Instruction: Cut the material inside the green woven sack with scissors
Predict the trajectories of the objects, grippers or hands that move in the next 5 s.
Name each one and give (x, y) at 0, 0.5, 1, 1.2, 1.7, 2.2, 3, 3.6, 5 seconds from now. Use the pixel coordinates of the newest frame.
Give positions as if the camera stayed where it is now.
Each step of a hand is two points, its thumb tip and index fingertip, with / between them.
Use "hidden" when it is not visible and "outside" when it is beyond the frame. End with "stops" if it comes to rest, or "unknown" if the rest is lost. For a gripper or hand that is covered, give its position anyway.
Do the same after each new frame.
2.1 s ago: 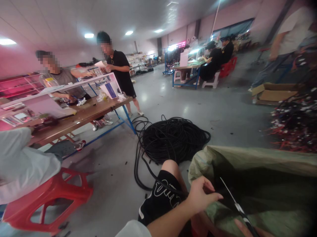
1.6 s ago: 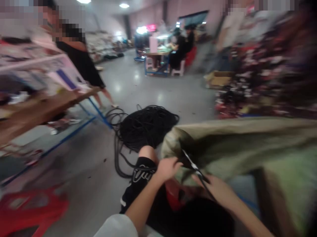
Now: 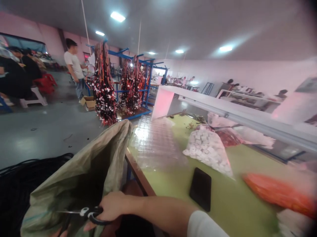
black-handled scissors: (85, 213) (98, 204) (85, 213) (88, 211) (86, 211) (85, 211) (85, 219) stops
right hand: (87, 235)/(103, 218) (90, 227)/(101, 220) (86, 236)/(105, 221) (86, 235)/(98, 221) unknown

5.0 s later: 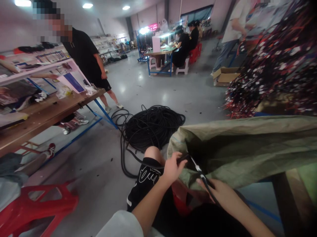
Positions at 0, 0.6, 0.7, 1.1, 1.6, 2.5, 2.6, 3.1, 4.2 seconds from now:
left hand: (185, 161)/(183, 155) (183, 159)/(181, 159) (185, 160)/(183, 159) (188, 164)/(185, 162) (188, 164)/(187, 164) (181, 159)/(179, 157) (184, 161)/(182, 159) (187, 163)/(188, 166) (185, 161)/(186, 164)

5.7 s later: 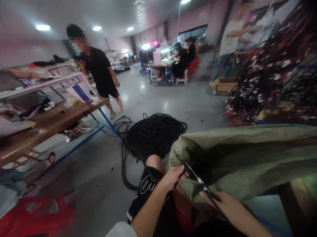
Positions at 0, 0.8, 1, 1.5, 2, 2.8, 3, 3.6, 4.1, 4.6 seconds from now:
left hand: (184, 164)/(190, 177) (187, 170)/(187, 171) (184, 167)/(186, 176) (189, 169)/(190, 174) (189, 171)/(189, 174) (188, 170)/(190, 176) (185, 168)/(191, 178) (184, 168)/(183, 167) (185, 170)/(184, 168) (190, 173)/(189, 172)
right hand: (202, 194)/(209, 205) (202, 193)/(212, 205) (201, 194)/(211, 205) (202, 191)/(211, 205) (202, 192)/(209, 203) (203, 193)/(206, 198) (203, 193)/(208, 203) (204, 193)/(209, 202) (203, 194)/(211, 204) (203, 195)/(212, 204)

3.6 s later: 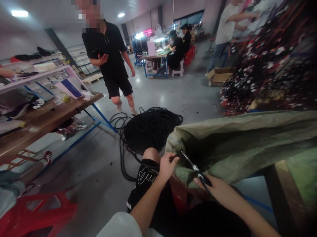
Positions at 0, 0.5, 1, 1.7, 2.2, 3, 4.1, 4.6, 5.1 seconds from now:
left hand: (178, 158)/(177, 157) (179, 159)/(178, 158) (183, 162)/(183, 160) (184, 163)/(185, 164) (183, 162)/(185, 169) (184, 164)/(184, 160) (176, 160)/(176, 156) (179, 159)/(177, 157) (183, 163)/(181, 162)

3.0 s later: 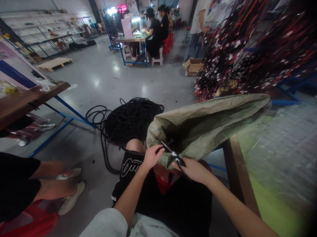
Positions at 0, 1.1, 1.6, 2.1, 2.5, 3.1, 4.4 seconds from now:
left hand: (164, 150)/(164, 147) (157, 147)/(157, 144) (159, 146)/(157, 145) (163, 149)/(161, 149) (163, 149)/(161, 148) (164, 151)/(163, 151) (161, 151)/(162, 148)

